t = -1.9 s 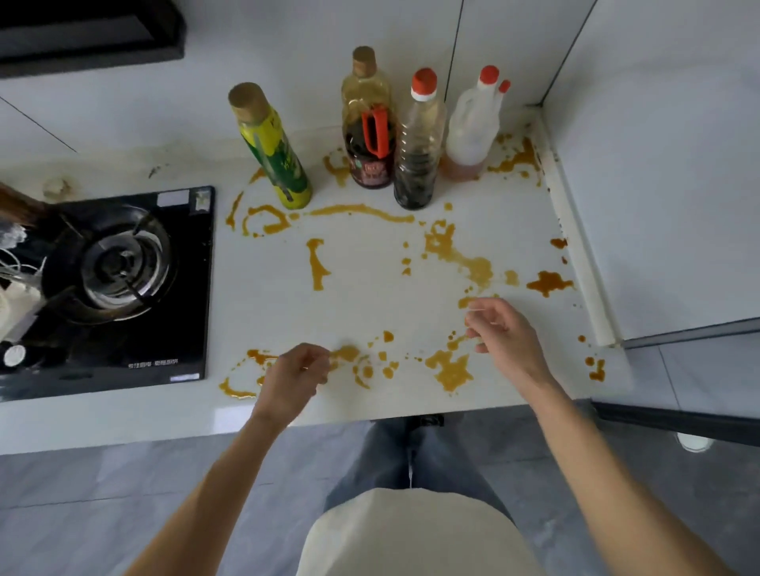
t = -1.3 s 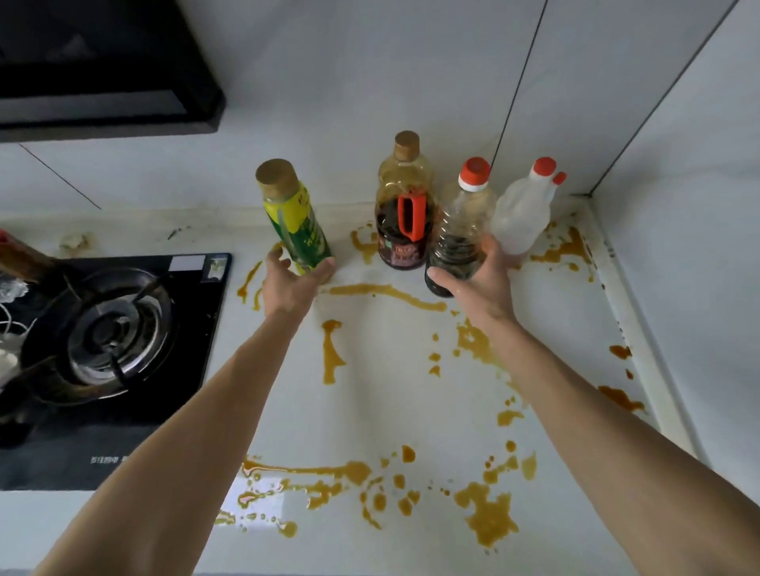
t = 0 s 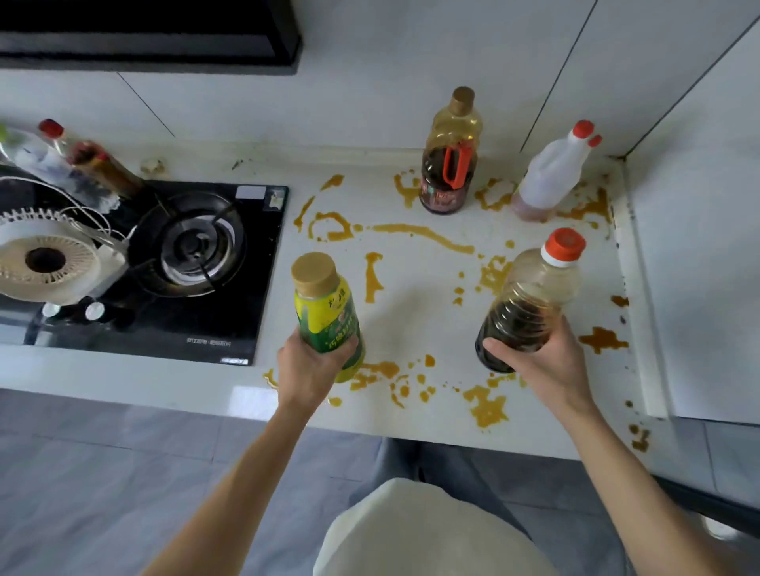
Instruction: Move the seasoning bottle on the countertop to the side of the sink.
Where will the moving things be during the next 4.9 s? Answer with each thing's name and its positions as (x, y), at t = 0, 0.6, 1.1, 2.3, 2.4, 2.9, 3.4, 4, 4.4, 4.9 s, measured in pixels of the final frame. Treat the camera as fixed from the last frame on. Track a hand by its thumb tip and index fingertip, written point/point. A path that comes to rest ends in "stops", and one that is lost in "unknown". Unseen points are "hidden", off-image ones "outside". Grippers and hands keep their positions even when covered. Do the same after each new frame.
green and yellow bottle with gold cap: (328, 318) (282, 405) outside outside outside outside outside outside outside outside
clear ribbed bottle of dark sauce with red cap: (527, 303) (502, 394) (356, 421) (8, 471) outside outside outside outside outside outside
left hand: (355, 340)/(329, 332) (319, 418)/(292, 403) outside outside outside outside outside outside outside outside
right hand: (486, 343)/(519, 302) (480, 437)/(503, 391) (373, 466)/(374, 404) (70, 494)/(71, 445) (32, 496)/(33, 447) outside outside outside outside outside

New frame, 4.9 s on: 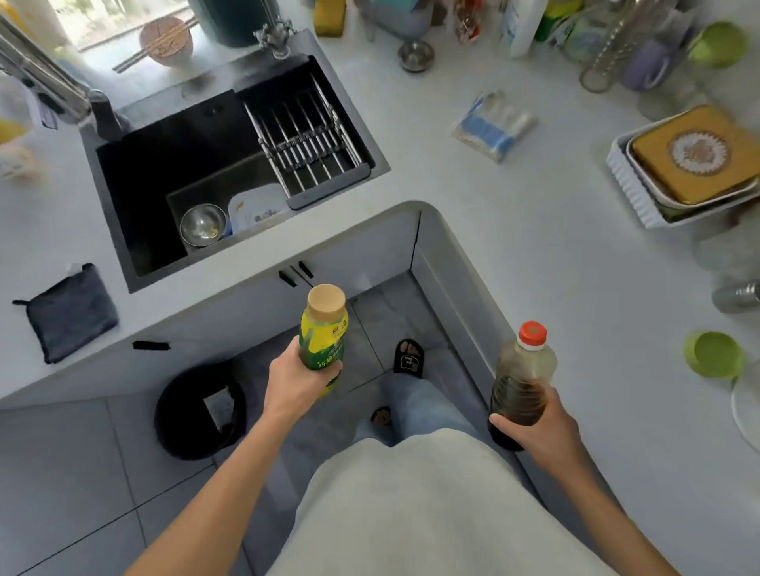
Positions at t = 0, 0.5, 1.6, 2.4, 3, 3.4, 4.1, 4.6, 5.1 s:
green and yellow bottle with gold cap: (322, 337) (296, 326) (461, 62) (477, 58) (469, 58) (469, 58) (469, 58) hidden hidden
clear ribbed bottle of dark sauce with red cap: (521, 384) (479, 252) (574, 51) (567, 43) (551, 49) (551, 49) (551, 49) hidden hidden
left hand: (339, 365)/(322, 347) (316, 333)/(300, 320) (481, 39)/(464, 25) (499, 40)/(481, 24) (424, 137)/(430, 138) (385, 202)/(388, 204) (468, 311)/(453, 317) (489, 388)/(481, 387) (597, 562)/(580, 550)
right hand: (490, 421)/(518, 385) (449, 274)/(481, 248) (529, 45)/(573, 34) (524, 46)/(568, 18) (504, 175)/(500, 170) (510, 241)/(505, 239) (382, 473)/(373, 468) outside outside

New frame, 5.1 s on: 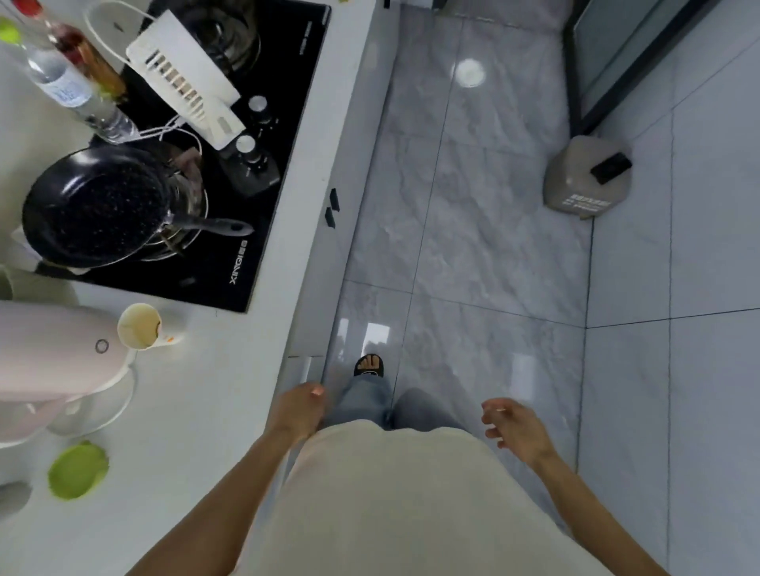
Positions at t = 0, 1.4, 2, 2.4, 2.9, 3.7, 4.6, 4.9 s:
left hand: (318, 401)/(323, 412) (406, 104)/(400, 120) (429, 26)/(425, 40) (416, 41)/(413, 57) outside outside outside outside
right hand: (492, 416)/(483, 413) (547, 115)/(541, 118) (569, 43)/(565, 49) outside outside outside outside outside

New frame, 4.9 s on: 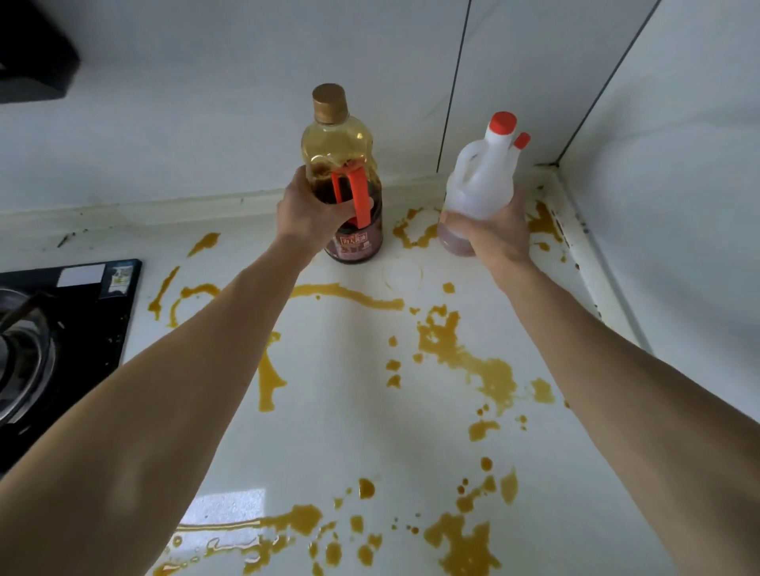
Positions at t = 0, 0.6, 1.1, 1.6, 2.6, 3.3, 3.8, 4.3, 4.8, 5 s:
large sauce bottle with gold cap and red handle: (342, 178) (286, 239) (175, 540) outside outside outside outside hidden outside outside
white plastic jug with red cap: (480, 185) (516, 270) (541, 483) (527, 554) outside outside outside outside outside outside
left hand: (373, 200)/(331, 175) (327, 273)/(281, 227) outside/(177, 497) outside outside outside outside unknown
right hand: (442, 215)/(490, 182) (478, 324)/(517, 267) outside/(544, 471) outside/(524, 551) outside outside outside outside outside outside

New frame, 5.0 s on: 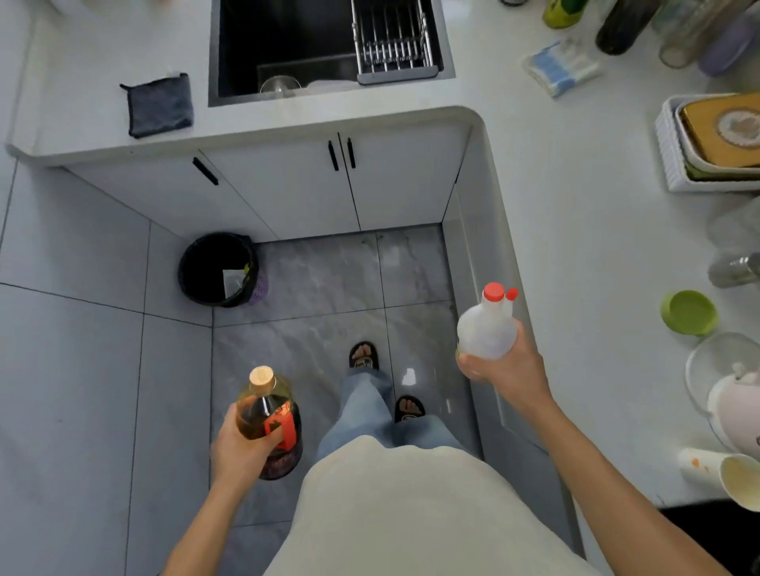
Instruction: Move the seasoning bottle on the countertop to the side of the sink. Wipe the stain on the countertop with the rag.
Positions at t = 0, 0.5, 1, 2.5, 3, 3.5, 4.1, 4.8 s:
large sauce bottle with gold cap and red handle: (270, 422) (270, 282) (336, 164) outside outside stops
white plastic jug with red cap: (487, 327) (471, 264) (500, 231) outside outside stops
left hand: (282, 432)/(261, 408) (277, 294)/(265, 261) (345, 176)/(336, 142) outside outside outside (376, 84)/(382, 88) (310, 251)/(314, 250)
right hand: (460, 358)/(487, 320) (444, 286)/(467, 273) (470, 239)/(502, 228) outside outside (514, 29)/(540, 19) (485, 138)/(480, 136) (401, 129)/(397, 131)

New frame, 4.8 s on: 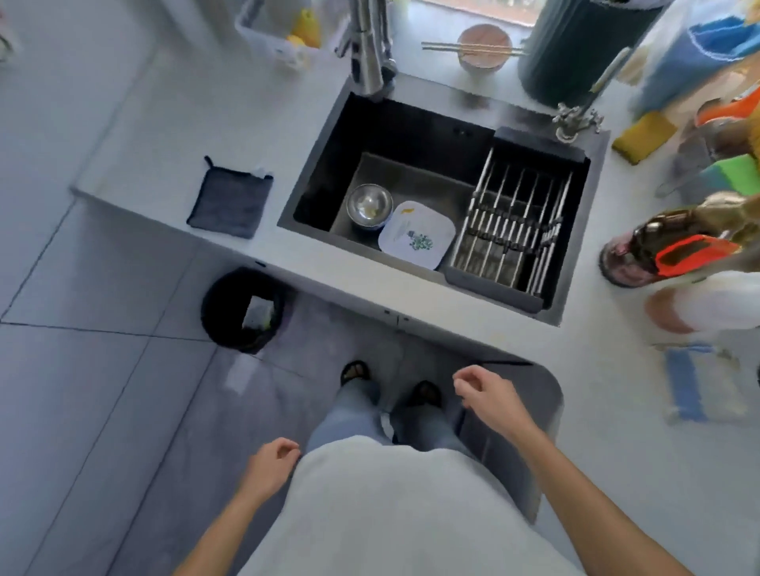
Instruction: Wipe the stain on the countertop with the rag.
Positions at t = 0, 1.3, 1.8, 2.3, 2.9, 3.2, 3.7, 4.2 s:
dark gray rag: (230, 201) (230, 201) (230, 201) (230, 201) (203, 189) (214, 236) (238, 282) (157, 366)
left hand: (298, 453)/(302, 453) (182, 354)/(189, 356) (151, 230)/(161, 224) (189, 208)/(188, 186) (154, 213)/(172, 216) (131, 281)/(149, 282) (135, 387)/(148, 385) (255, 527)/(270, 518)
right hand: (458, 385)/(453, 384) (322, 285)/(318, 288) (212, 199)/(216, 180) (212, 227)/(226, 193) (207, 182)/(205, 192) (200, 245)/(217, 241) (233, 277)/(244, 274) (145, 366)/(160, 352)

